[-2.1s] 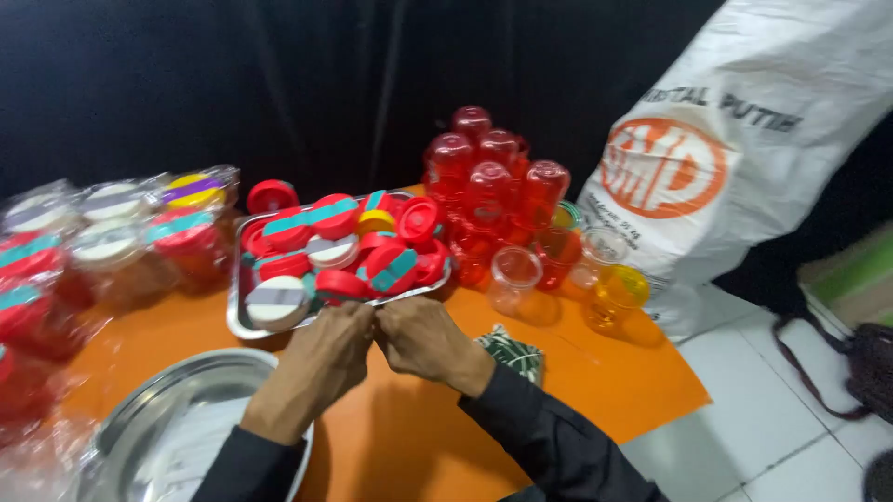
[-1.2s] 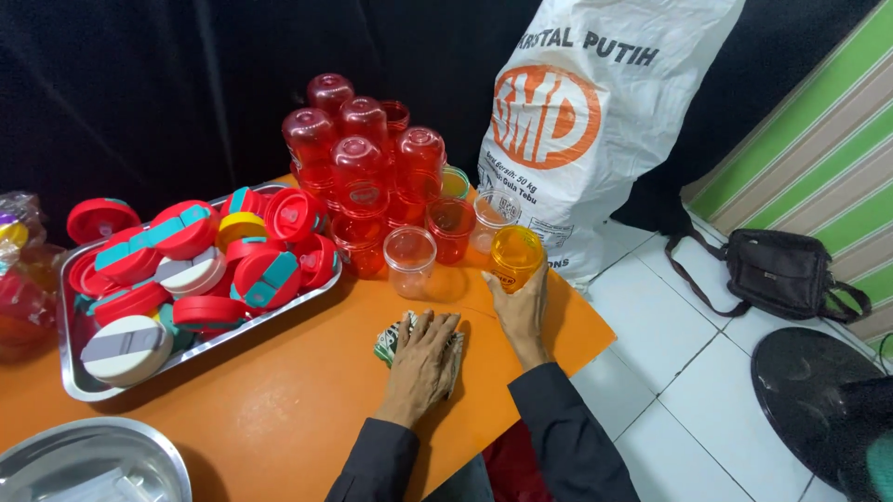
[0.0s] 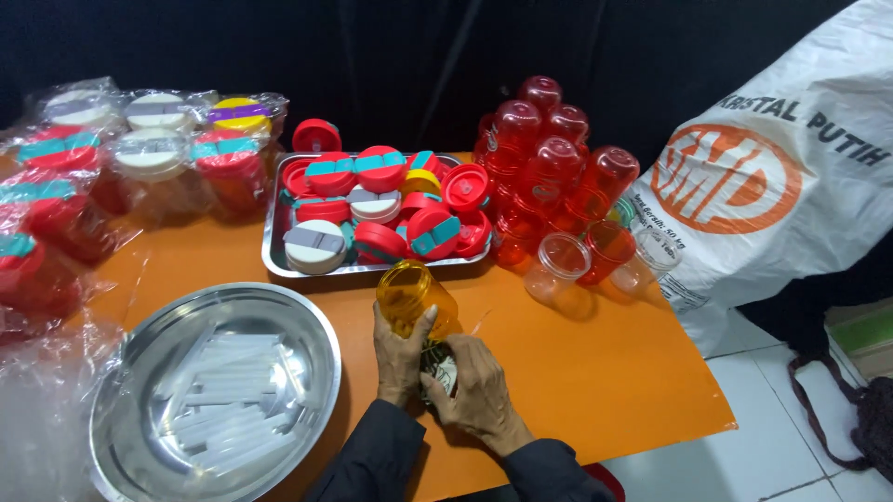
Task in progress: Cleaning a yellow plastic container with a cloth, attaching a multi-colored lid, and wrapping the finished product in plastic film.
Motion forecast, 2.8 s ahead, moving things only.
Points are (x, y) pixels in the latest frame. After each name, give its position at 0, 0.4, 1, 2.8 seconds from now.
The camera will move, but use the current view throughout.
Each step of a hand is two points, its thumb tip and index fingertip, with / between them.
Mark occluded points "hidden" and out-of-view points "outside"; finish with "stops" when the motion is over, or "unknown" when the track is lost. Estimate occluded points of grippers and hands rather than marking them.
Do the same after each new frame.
translucent yellow plastic container: (416, 300) (411, 302) (420, 321) (419, 408)
green and white patterned cloth: (440, 374) (437, 358) (520, 304) (406, 423)
left hand: (432, 309)/(403, 292) (396, 304)/(399, 286) (379, 345)/(368, 313) (308, 406)/(328, 369)
right hand: (425, 374)/(442, 342) (443, 371)/(433, 344) (504, 323)/(519, 309) (305, 442)/(280, 446)

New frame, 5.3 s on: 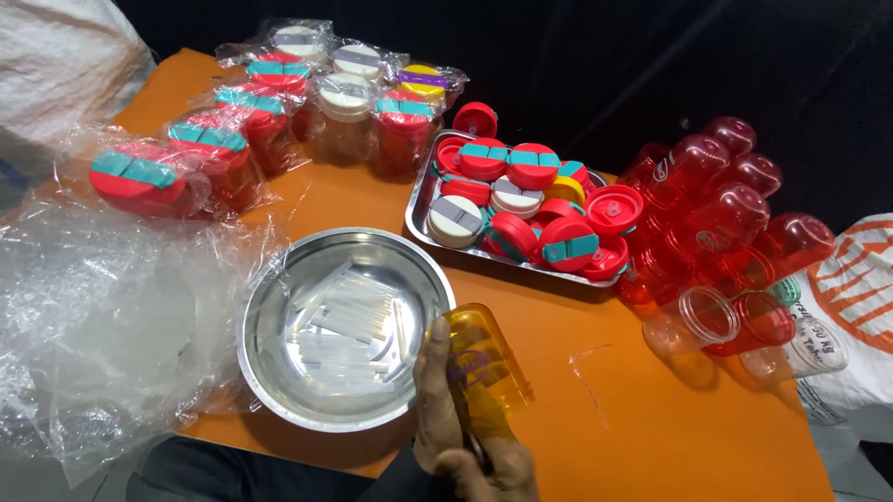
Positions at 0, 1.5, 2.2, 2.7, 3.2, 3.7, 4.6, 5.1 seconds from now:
translucent yellow plastic container: (484, 374) (504, 351) (503, 389) (507, 392) (494, 391) (517, 390) (519, 375) (541, 372)
green and white patterned cloth: (474, 390) (500, 372) (538, 308) (546, 315) (528, 355) (560, 386) (521, 415) (575, 391)
left hand: (433, 324)/(464, 338) (486, 340)/(495, 319) (473, 346)/(488, 329) (494, 364)/(513, 342) (498, 367)/(518, 334) (483, 347)/(500, 333) (470, 337)/(504, 313) (508, 351)/(505, 334)
right hand: (456, 439)/(446, 417) (501, 426)/(495, 380) (546, 368)/(545, 312) (551, 384)/(553, 322) (516, 416)/(534, 351) (532, 427)/(570, 382) (502, 421)/(559, 371) (576, 394)/(578, 370)

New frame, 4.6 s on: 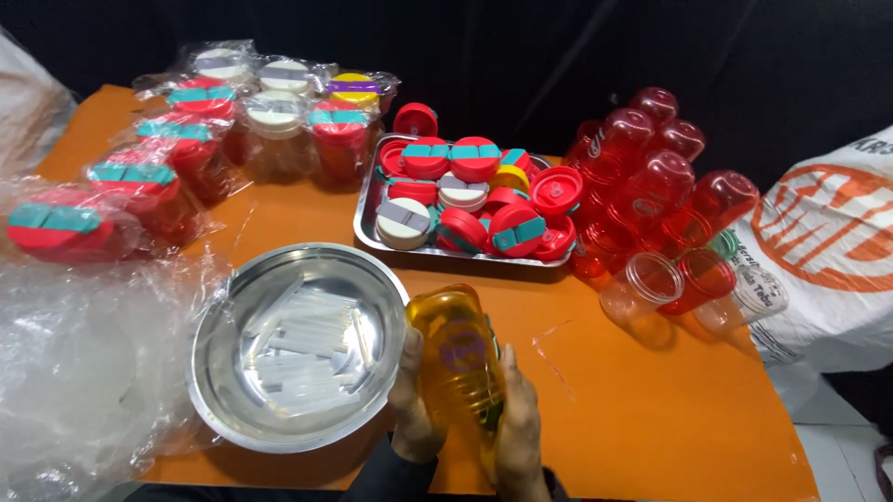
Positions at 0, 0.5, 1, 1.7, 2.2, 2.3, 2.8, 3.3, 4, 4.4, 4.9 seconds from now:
translucent yellow plastic container: (456, 357) (488, 353) (560, 321) (553, 309) stops
green and white patterned cloth: (488, 397) (538, 365) (581, 290) (597, 262) (454, 298) (455, 300) (487, 313) stops
yellow lid with purple flaps: (509, 179) (509, 179) (509, 179) (509, 179) (509, 179) (509, 179) (509, 179) (501, 173) (504, 174) (505, 174) (513, 157)
left hand: (415, 329)/(448, 301) (462, 337)/(461, 322) (496, 346)/(481, 315) (489, 347)/(480, 320) (451, 336)/(435, 291) (450, 330)/(440, 286) (477, 282)/(478, 252) (489, 209)/(492, 166) (477, 207)/(487, 172) (485, 206)/(478, 174) (491, 193)/(476, 169)
right hand: (467, 405)/(516, 349) (534, 369)/(534, 345) (598, 303)/(594, 294) (582, 274)/(600, 254) (457, 325)/(457, 274) (457, 328)/(451, 274) (513, 204)/(518, 194) (508, 181)/(510, 171) (499, 173)/(507, 158) (507, 166)/(514, 150) (533, 147)/(514, 132)

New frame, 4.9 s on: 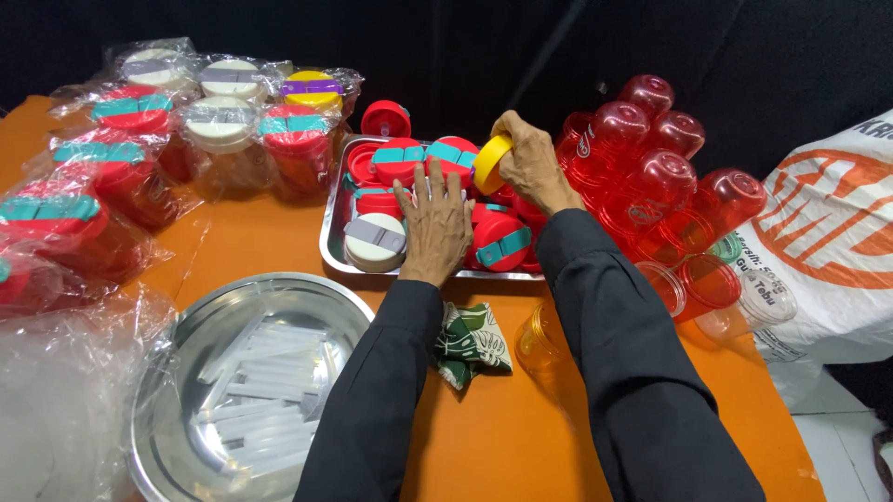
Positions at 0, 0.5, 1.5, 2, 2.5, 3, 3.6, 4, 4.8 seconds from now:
green and white patterned cloth: (470, 342) (470, 342) (470, 342) (474, 348) (447, 335) (449, 355) (446, 449) (427, 452) (429, 486)
yellow lid with purple flaps: (493, 163) (459, 247) (434, 382) (443, 376) (431, 371) (426, 364) (435, 406) (422, 437) (410, 469)
left hand: (471, 203)/(454, 177) (431, 208)/(454, 202) (442, 380)/(437, 325) (460, 374)/(444, 332) (411, 329)/(452, 323) (401, 329)/(450, 331) (400, 378)/(450, 387) (377, 418)/(433, 398) (369, 442)/(427, 411)
right hand: (515, 150)/(493, 135) (456, 210)/(431, 201) (451, 364)/(450, 333) (469, 373)/(459, 369) (455, 367)/(450, 355) (434, 398)/(448, 369) outside/(429, 445) (423, 489)/(419, 455) outside/(419, 469)

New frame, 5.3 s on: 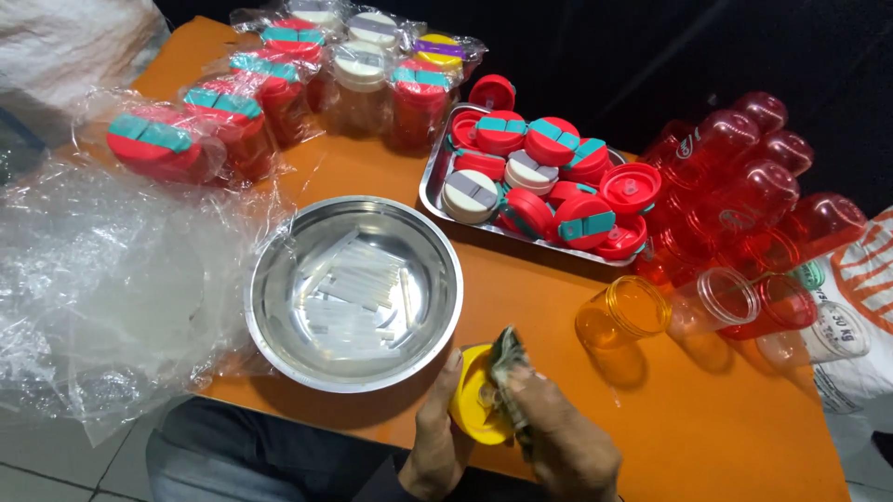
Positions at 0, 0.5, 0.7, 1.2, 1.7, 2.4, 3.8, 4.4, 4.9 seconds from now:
green and white patterned cloth: (509, 376) (504, 401) (500, 388) (517, 373) (519, 378) (490, 364) (523, 365) (512, 324) (509, 355)
yellow lid with purple flaps: (483, 395) (488, 393) (496, 399) (497, 387) (477, 380) (465, 400) (472, 370) (474, 358) (489, 355)
left hand: (455, 355)/(497, 349) (456, 372)/(496, 356) (465, 358)/(513, 380) (485, 381)/(511, 340) (455, 360)/(468, 335) (438, 334)/(483, 364) (447, 354)/(481, 331) (469, 356)/(483, 334) (470, 354)/(487, 335)
right hand: (530, 402)/(509, 372) (506, 426)/(494, 381) (480, 449)/(481, 401) (502, 417)/(498, 392) (535, 391)/(534, 373) (554, 397)/(528, 369) (538, 386)/(529, 373) (533, 369)/(523, 334) (537, 403)/(522, 364)

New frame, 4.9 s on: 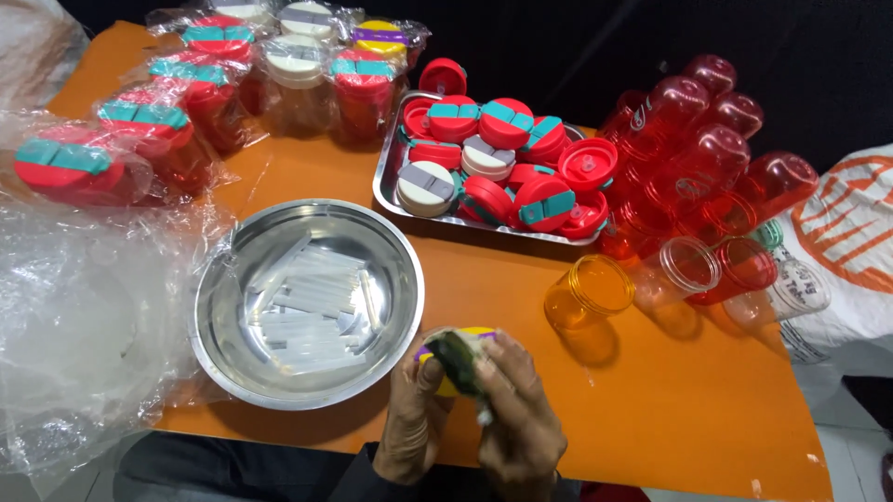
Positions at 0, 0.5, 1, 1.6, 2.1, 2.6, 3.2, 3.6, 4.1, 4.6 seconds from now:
green and white patterned cloth: (459, 365) (468, 366) (492, 307) (514, 298) (481, 275) (459, 320) (511, 339) (662, 348) (628, 353) (617, 369)
yellow lid with purple flaps: (455, 357) (486, 334) (466, 321) (477, 316) (490, 340) (497, 307) (485, 328) (488, 324) (485, 325) (465, 331)
left hand: (433, 359)/(453, 335) (443, 321)/(473, 303) (427, 283)/(482, 291) (439, 281)/(484, 286) (445, 283)/(509, 303) (443, 290)/(488, 302) (484, 302)/(481, 285) (523, 326)/(493, 294) (524, 336)/(487, 293) (421, 339)/(432, 312)
right hand: (503, 404)/(485, 365) (490, 404)/(487, 363) (507, 338)/(509, 298) (525, 324)/(511, 315) (512, 278)/(489, 285) (474, 351)/(477, 310) (525, 364)/(516, 352) (656, 372)/(669, 359) (631, 373)/(649, 359) (495, 355)/(486, 341)

